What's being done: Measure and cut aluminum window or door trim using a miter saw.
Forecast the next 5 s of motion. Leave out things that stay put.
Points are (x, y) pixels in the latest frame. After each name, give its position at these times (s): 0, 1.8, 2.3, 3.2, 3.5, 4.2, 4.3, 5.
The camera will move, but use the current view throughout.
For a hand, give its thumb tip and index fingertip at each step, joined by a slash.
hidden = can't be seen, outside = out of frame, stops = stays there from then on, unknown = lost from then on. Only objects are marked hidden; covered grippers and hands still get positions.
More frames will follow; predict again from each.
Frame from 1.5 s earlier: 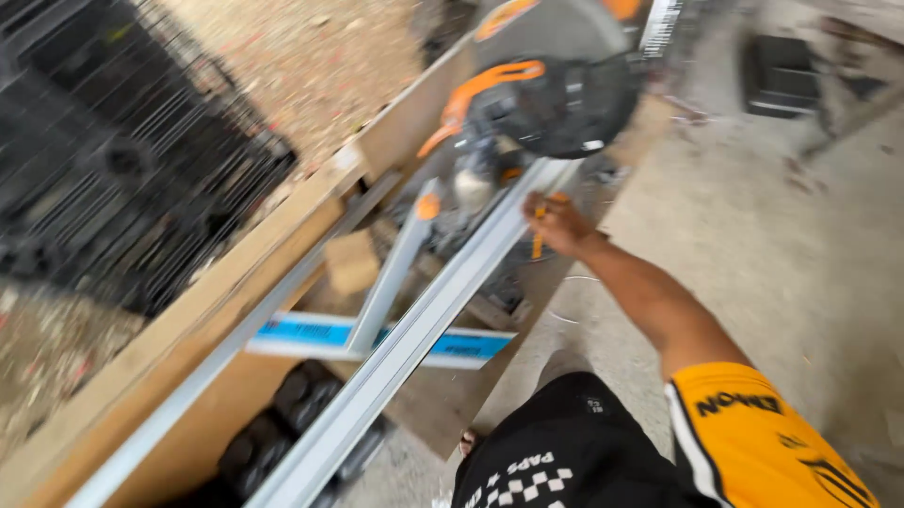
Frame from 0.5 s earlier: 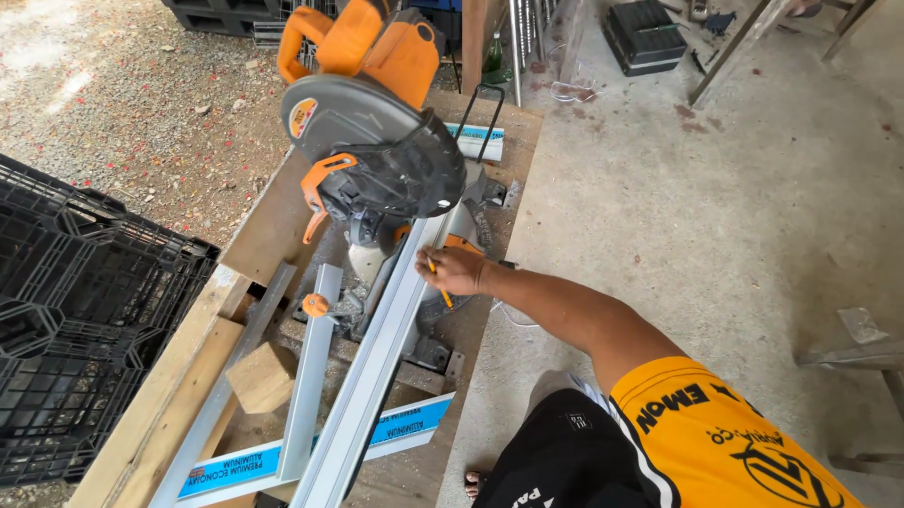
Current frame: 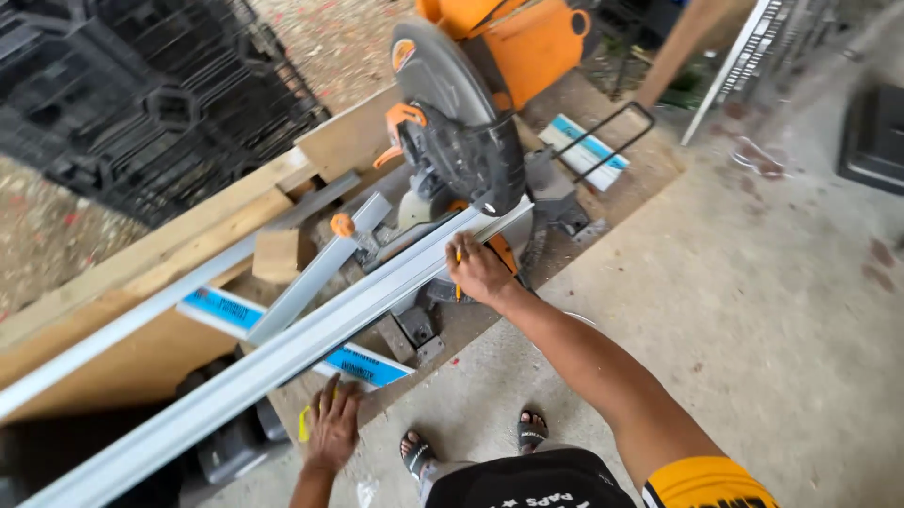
long silver aluminum profile: (275, 364) (252, 387) (230, 402) (239, 393) (236, 399) (237, 398) (240, 394) (271, 371)
yellow pencil: (458, 272) (586, 46) (636, 162) (623, 135) (618, 114) (634, 159) (632, 152) (622, 170)
orange and black miter saw: (466, 113) (501, 142) (525, 169) (522, 164) (520, 156) (534, 169) (535, 170) (530, 186)
left hand: (349, 413)/(357, 394) (416, 308)/(366, 284) (417, 309)/(368, 288) (412, 288)/(362, 254) (411, 289)/(364, 257) (413, 288)/(371, 260) (414, 286)/(369, 259) (416, 286)/(364, 255)
right hand: (458, 261)/(454, 242) (534, 72)/(574, 46) (586, 160)/(602, 152) (575, 136)/(590, 132) (569, 105)/(593, 115) (592, 144)/(615, 156) (589, 145)/(616, 157) (599, 155)/(617, 157)

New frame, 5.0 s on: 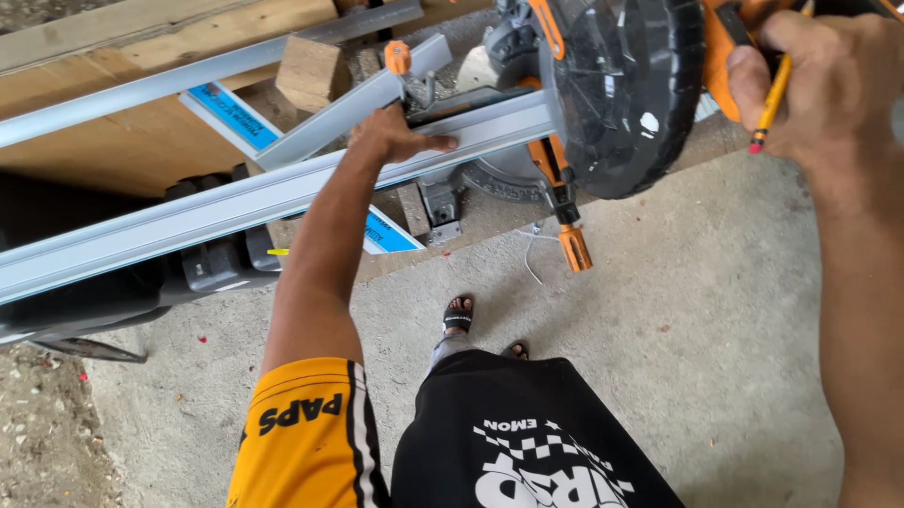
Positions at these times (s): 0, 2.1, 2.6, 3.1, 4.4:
long silver aluminum profile: (275, 195) (389, 189) (294, 342) (344, 338) outside
yellow pencil: (777, 87) outside (447, 280) (451, 374) outside
orange and black miter saw: (636, 78) outside outside outside hidden
left hand: (454, 156)/(403, 101) (398, 178)/(374, 162) (294, 343)/(293, 342) (387, 380)/(380, 371) outside
right hand: (761, 57)/(778, 69) outside (413, 258)/(402, 246) (438, 409)/(421, 395) outside

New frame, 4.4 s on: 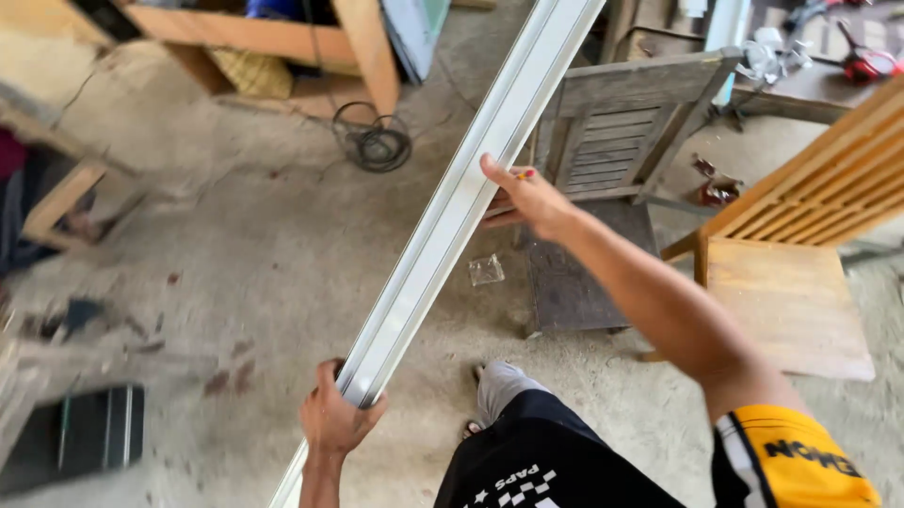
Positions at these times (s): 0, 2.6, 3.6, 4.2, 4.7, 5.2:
long silver aluminum profile: (459, 205) outside outside stops
yellow pencil: (524, 175) outside outside outside (396, 152) (373, 70)
white aluminum profile with blue film: hidden outside outside outside (591, 238) (434, 128)
left hand: (379, 393)/(337, 365) outside outside outside outside outside
right hand: (487, 157)/(483, 177) outside outside outside (437, 165)/(421, 175) (410, 74)/(373, 88)

